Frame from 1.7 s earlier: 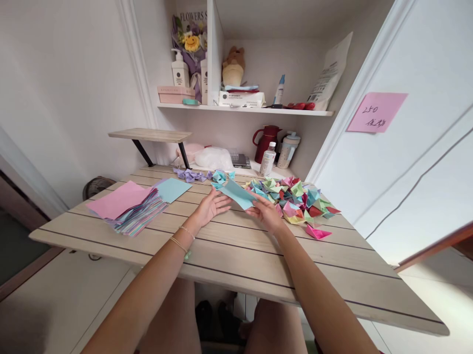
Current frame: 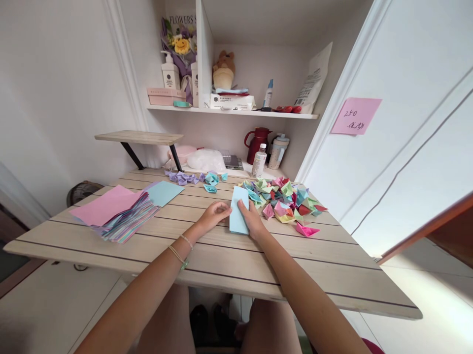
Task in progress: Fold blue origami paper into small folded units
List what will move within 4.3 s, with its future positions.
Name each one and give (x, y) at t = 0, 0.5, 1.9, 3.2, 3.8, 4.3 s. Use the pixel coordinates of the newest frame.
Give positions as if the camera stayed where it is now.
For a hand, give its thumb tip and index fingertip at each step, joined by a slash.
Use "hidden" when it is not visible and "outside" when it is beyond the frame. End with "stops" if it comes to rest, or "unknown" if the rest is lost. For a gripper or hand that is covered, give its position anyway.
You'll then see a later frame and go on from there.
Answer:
left hand: (232, 211)/(229, 211) (237, 212)/(240, 214) (238, 216)/(234, 216) (237, 214)/(234, 216) (231, 211)/(227, 211) (230, 212)/(227, 210)
right hand: (240, 201)/(240, 199) (253, 198)/(239, 196) (239, 203)/(240, 201) (239, 203)/(240, 200) (242, 205)/(246, 203) (240, 209)/(239, 203)

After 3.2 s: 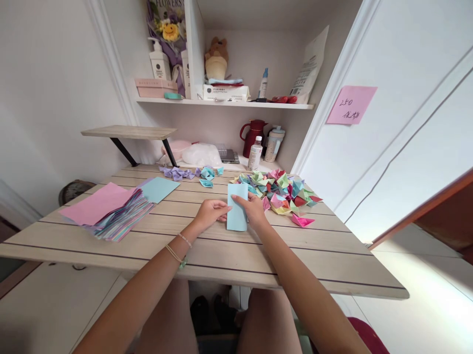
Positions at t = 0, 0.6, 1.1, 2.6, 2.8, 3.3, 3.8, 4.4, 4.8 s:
light blue origami paper sheet: (237, 207) (231, 203) (230, 202) (229, 197) (228, 198) (229, 198) (224, 193) (229, 213) (229, 212)
left hand: (233, 208)/(230, 210) (227, 205)/(223, 206) (226, 206)/(223, 205) (224, 201)/(222, 202) (224, 201)/(222, 202) (225, 202)/(223, 202) (221, 199)/(219, 200) (228, 205)/(227, 199) (227, 206)/(225, 202)
right hand: (235, 197)/(235, 194) (238, 199)/(242, 196) (236, 203)/(235, 197) (237, 196)/(238, 205) (238, 196)/(237, 206) (239, 194)/(236, 200) (240, 202)/(234, 189) (233, 203)/(239, 210) (234, 203)/(237, 207)

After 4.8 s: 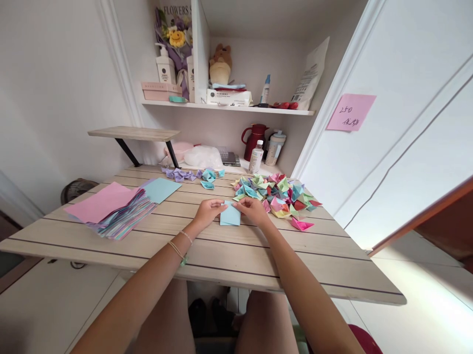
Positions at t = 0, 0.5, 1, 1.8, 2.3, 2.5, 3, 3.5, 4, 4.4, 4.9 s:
light blue origami paper sheet: (230, 213) (230, 213) (230, 210) (230, 209) (229, 209) (227, 208) (231, 217) (230, 219) (233, 219) (234, 223) (232, 218)
left hand: (228, 207)/(226, 204) (229, 206)/(228, 203) (227, 203)/(226, 200) (226, 203)/(225, 203) (224, 201)/(223, 202) (223, 199)/(222, 201) (228, 208)/(226, 210) (229, 210)/(226, 211) (230, 211)/(228, 213) (231, 214)/(229, 216) (229, 210)/(228, 208)
right hand: (235, 205)/(238, 209) (233, 206)/(238, 204) (236, 204)/(236, 203) (236, 203)/(235, 202) (240, 196)/(236, 205) (237, 197)/(235, 206) (235, 204)/(236, 210) (232, 205)/(239, 213) (234, 205)/(237, 212) (233, 207)/(237, 214) (235, 203)/(233, 201)

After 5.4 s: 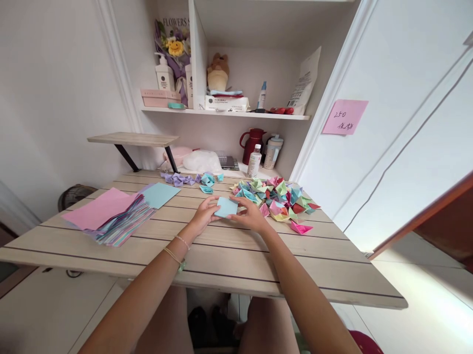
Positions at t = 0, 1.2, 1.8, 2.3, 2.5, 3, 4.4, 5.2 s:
light blue origami paper sheet: (226, 207) (234, 211) (234, 209) (234, 210) (236, 212) (235, 211) stops
left hand: (222, 208)/(220, 198) (226, 208)/(226, 209) (226, 209)/(226, 205) (227, 209)/(226, 206) (229, 214)/(228, 207) (227, 209)/(227, 207) (228, 211)/(226, 211) (225, 209)/(225, 204)
right hand: (228, 220)/(229, 198) (239, 201)/(234, 205) (236, 204)/(239, 208) (237, 203)/(241, 207) (238, 202)/(244, 207) (238, 203)/(243, 206) (234, 214)/(240, 203) (233, 215)/(235, 195)

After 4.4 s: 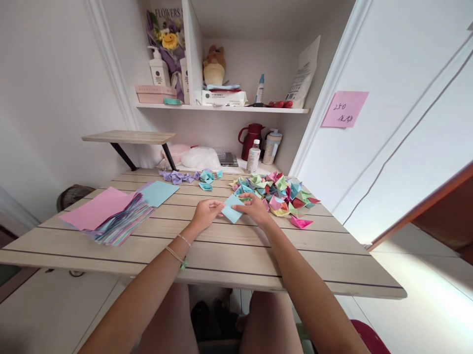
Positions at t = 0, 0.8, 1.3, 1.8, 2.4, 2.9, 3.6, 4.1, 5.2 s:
light blue origami paper sheet: (233, 207) (232, 206) (222, 198) (226, 195) (226, 196) (225, 197) (226, 197) (226, 197) (221, 195)
left hand: (227, 208)/(226, 208) (225, 206)/(224, 201) (216, 198)/(216, 196) (227, 206)/(225, 200) (225, 205)/(218, 191) (227, 207)/(225, 204) (227, 207)/(226, 205) (227, 207)/(226, 205) (221, 203)/(219, 200)
right hand: (234, 210)/(239, 199) (233, 212)/(235, 191) (227, 213)/(226, 207) (236, 199)/(239, 203) (235, 201)/(235, 197) (233, 202)/(234, 202) (231, 204)/(234, 200) (230, 205)/(234, 198) (231, 205)/(231, 203)

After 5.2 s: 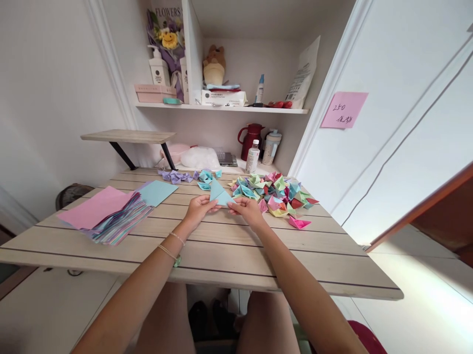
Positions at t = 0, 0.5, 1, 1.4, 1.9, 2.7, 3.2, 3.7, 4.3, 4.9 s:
light blue origami paper sheet: (220, 195) (224, 200) (224, 199) (224, 198) (226, 202) (229, 220) (229, 218) (231, 219) (228, 208) (228, 207)
left hand: (219, 203)/(218, 200) (219, 202)/(220, 204) (217, 199)/(219, 204) (217, 200)/(219, 203) (216, 199)/(220, 204) (223, 209)/(226, 211) (224, 208)/(222, 203) (227, 215)/(227, 215) (222, 205)/(222, 203) (223, 212)/(226, 200)
right hand: (229, 205)/(230, 203) (232, 201)/(231, 205) (234, 202)/(228, 204) (234, 199)/(231, 202) (232, 206)/(232, 191) (237, 214)/(223, 209) (231, 207)/(230, 208) (231, 208)/(231, 209) (235, 200)/(235, 201) (234, 213)/(230, 202)

